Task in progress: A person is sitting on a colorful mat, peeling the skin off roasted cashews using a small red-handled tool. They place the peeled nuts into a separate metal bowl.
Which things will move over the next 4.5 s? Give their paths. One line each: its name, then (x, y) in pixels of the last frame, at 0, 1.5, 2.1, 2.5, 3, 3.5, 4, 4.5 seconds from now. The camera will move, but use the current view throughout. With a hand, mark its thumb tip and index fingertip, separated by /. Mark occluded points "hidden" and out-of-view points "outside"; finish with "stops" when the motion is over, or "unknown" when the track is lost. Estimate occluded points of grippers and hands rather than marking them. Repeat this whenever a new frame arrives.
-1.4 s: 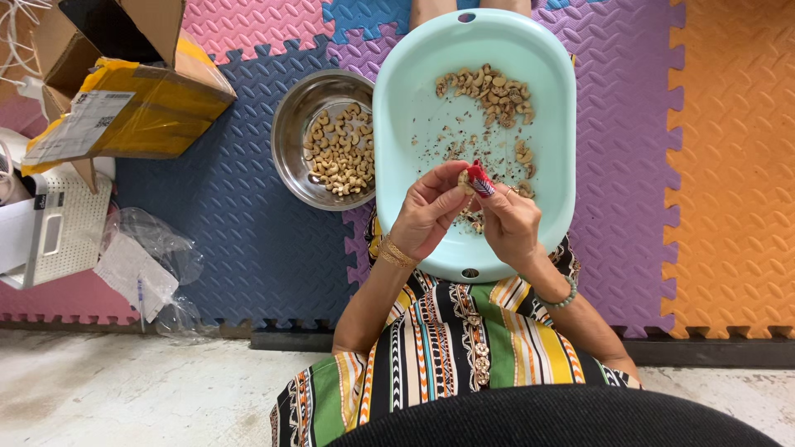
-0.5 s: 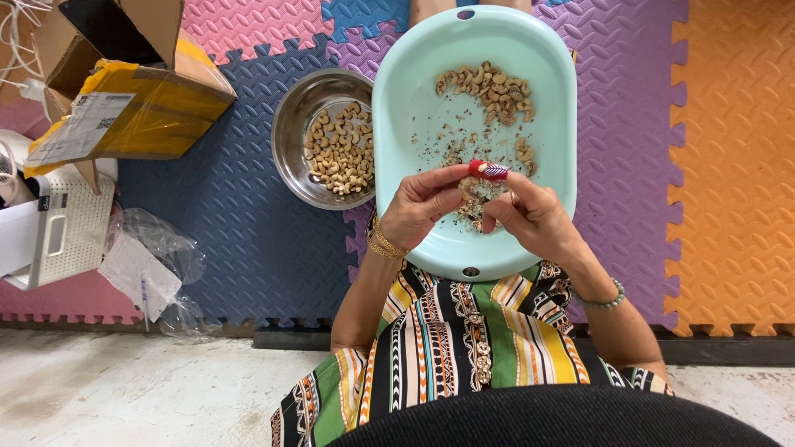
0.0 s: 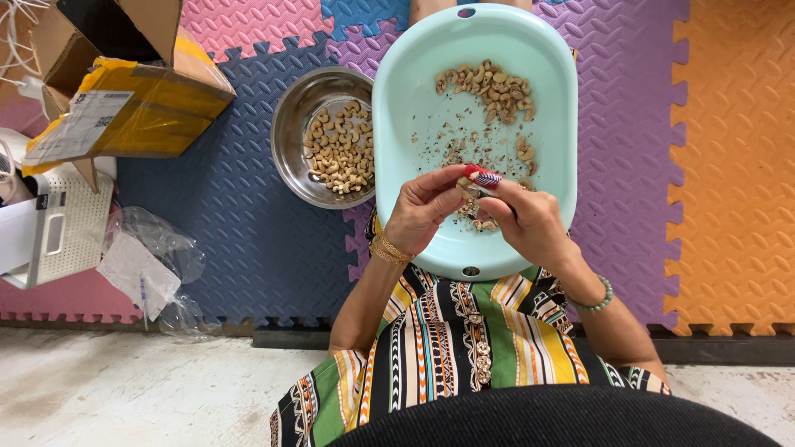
small black-handled peeling knife: (482, 191) (488, 195) (486, 194) (489, 192) (493, 190) (490, 194) (527, 210) (565, 225)
right hand: (483, 205)/(479, 192) (490, 215)/(481, 182) (490, 211)/(480, 180) (495, 204)/(481, 198) (499, 198)/(485, 186) (492, 215)/(478, 180) (492, 210)/(480, 197) (498, 203)/(479, 197)

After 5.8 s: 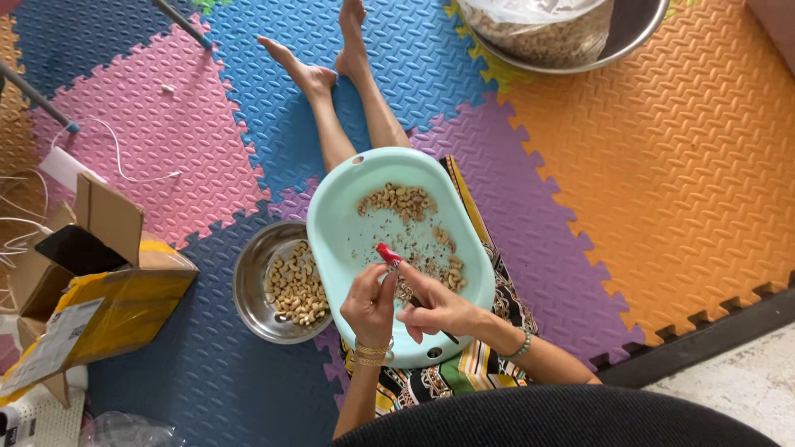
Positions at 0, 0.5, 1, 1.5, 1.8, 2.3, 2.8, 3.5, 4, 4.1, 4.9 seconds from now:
small black-handled peeling knife: (437, 325) (453, 302) (515, 268) (520, 268) (521, 267) (516, 267) (454, 229) (433, 244) (427, 246) stops
left hand: (393, 278)/(385, 271) (406, 268)/(406, 264) (440, 245)/(434, 230) (442, 237)/(444, 232) (441, 232)/(444, 226) (442, 236)/(441, 233) (404, 228)/(416, 203) (403, 235)/(410, 222) (411, 247)/(411, 225) (409, 247)/(408, 223) (407, 255)/(406, 229)
right hand: (402, 323)/(384, 263) (431, 287)/(402, 250) (456, 265)/(442, 225) (469, 257)/(444, 223) (470, 256)/(447, 222) (463, 256)/(444, 219) (464, 239)/(450, 252) (441, 253)/(426, 238) (438, 257)/(425, 243) (436, 260)/(422, 242) (436, 262)/(419, 240)

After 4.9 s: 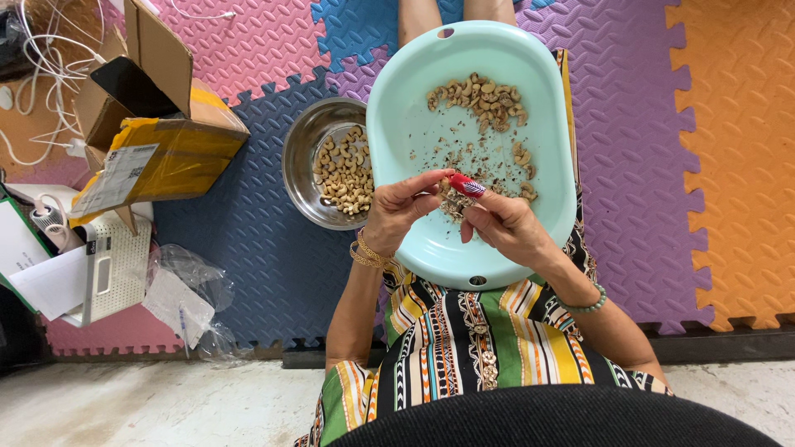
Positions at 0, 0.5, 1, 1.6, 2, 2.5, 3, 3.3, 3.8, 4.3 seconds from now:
small black-handled peeling knife: (461, 202) (459, 203) (456, 203) hidden hidden hidden hidden hidden hidden (478, 197)
cashew nut: (445, 185) (444, 187) (439, 186) (436, 199) (440, 195) (441, 190) stops
left hand: (439, 207)/(441, 177) (440, 208)/(440, 178) (437, 205)/(434, 176) (432, 188)/(440, 183) (433, 189)/(436, 181) (435, 187)/(443, 179) (437, 187)/(441, 175) stops
right hand: (472, 217)/(455, 191) (470, 217)/(454, 195) (466, 213)/(453, 198) (467, 218)/(456, 216) (464, 212)/(452, 211) (475, 211)/(458, 196) (467, 213)/(456, 202) (469, 213)/(458, 203) (467, 209)/(458, 202) (477, 206)/(465, 195)

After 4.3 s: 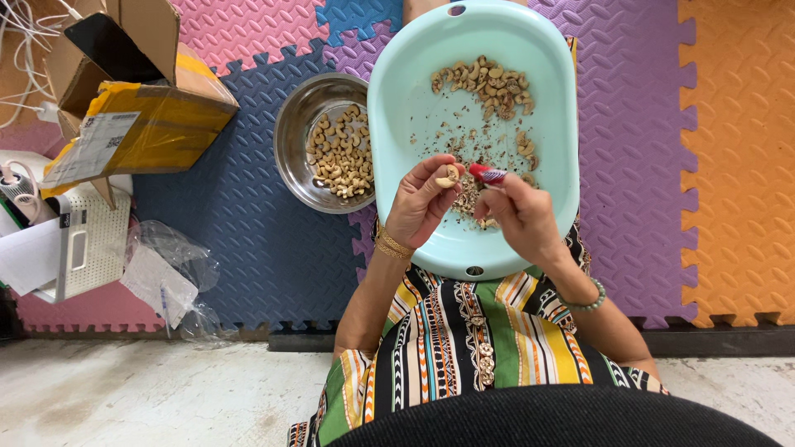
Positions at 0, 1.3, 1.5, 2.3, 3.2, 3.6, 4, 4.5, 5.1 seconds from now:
small black-handled peeling knife: (488, 186) (493, 177) (477, 180) hidden hidden hidden hidden hidden (472, 203)
left hand: (445, 178)/(452, 165) (438, 176)/(450, 163) (443, 181)/(449, 165) (454, 185)/(453, 168) (453, 186)/(452, 171) (455, 188)/(450, 173) (452, 187)/(452, 174) (455, 192)/(456, 176) (444, 190)/(455, 175)
right hand: (486, 196)/(475, 184) (496, 188)/(488, 172) (482, 196)/(470, 171) (481, 203)/(470, 185) (484, 206)/(469, 192) (479, 203)/(467, 195) (481, 202)/(467, 193) (483, 201)/(465, 199) (483, 215)/(472, 208)

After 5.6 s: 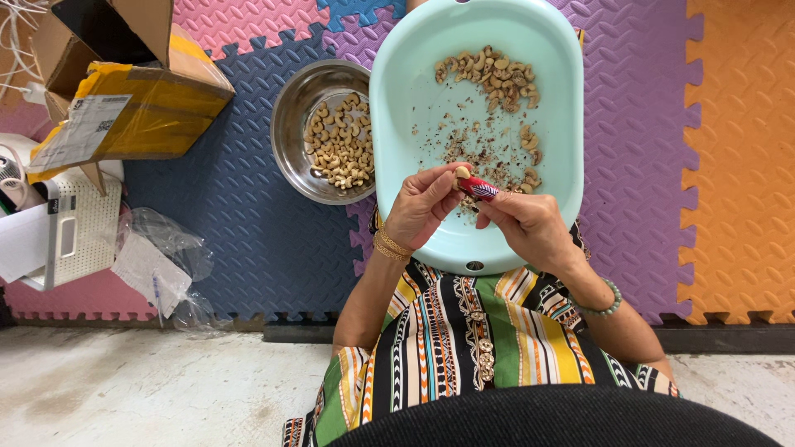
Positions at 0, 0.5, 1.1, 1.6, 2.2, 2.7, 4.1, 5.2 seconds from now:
cashew nut: (461, 174) (462, 175) (463, 172) (463, 172) (463, 176) (462, 170) (471, 187) (467, 184)
right hand: (486, 210)/(476, 210) (489, 209)/(477, 210) (486, 202)/(477, 208) (488, 201)/(474, 192) (487, 206)/(474, 197) (485, 199)/(475, 204) (495, 207)/(485, 199) (491, 203)/(486, 207)

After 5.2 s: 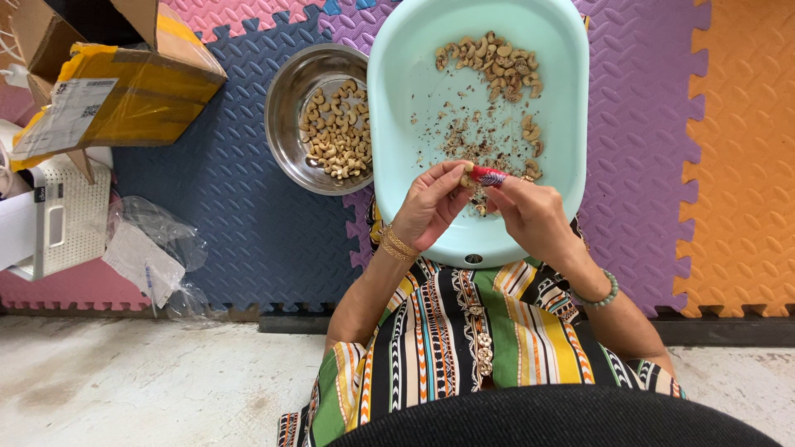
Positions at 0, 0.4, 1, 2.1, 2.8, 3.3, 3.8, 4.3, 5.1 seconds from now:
left hand: (458, 175)/(470, 169) (451, 170)/(465, 158) (461, 177)/(472, 162) (471, 177)/(470, 155) (474, 180)/(473, 161) (466, 177)/(471, 156) (465, 178)/(468, 162) (461, 185)/(470, 157) (460, 178)/(466, 158)
right hand: (492, 196)/(488, 200) (508, 190)/(495, 171) (496, 198)/(485, 189) (492, 195)/(481, 188) (495, 190)/(484, 185) (503, 189)/(492, 173) (495, 195)/(485, 178) (493, 195)/(484, 180) (490, 200)/(480, 187)

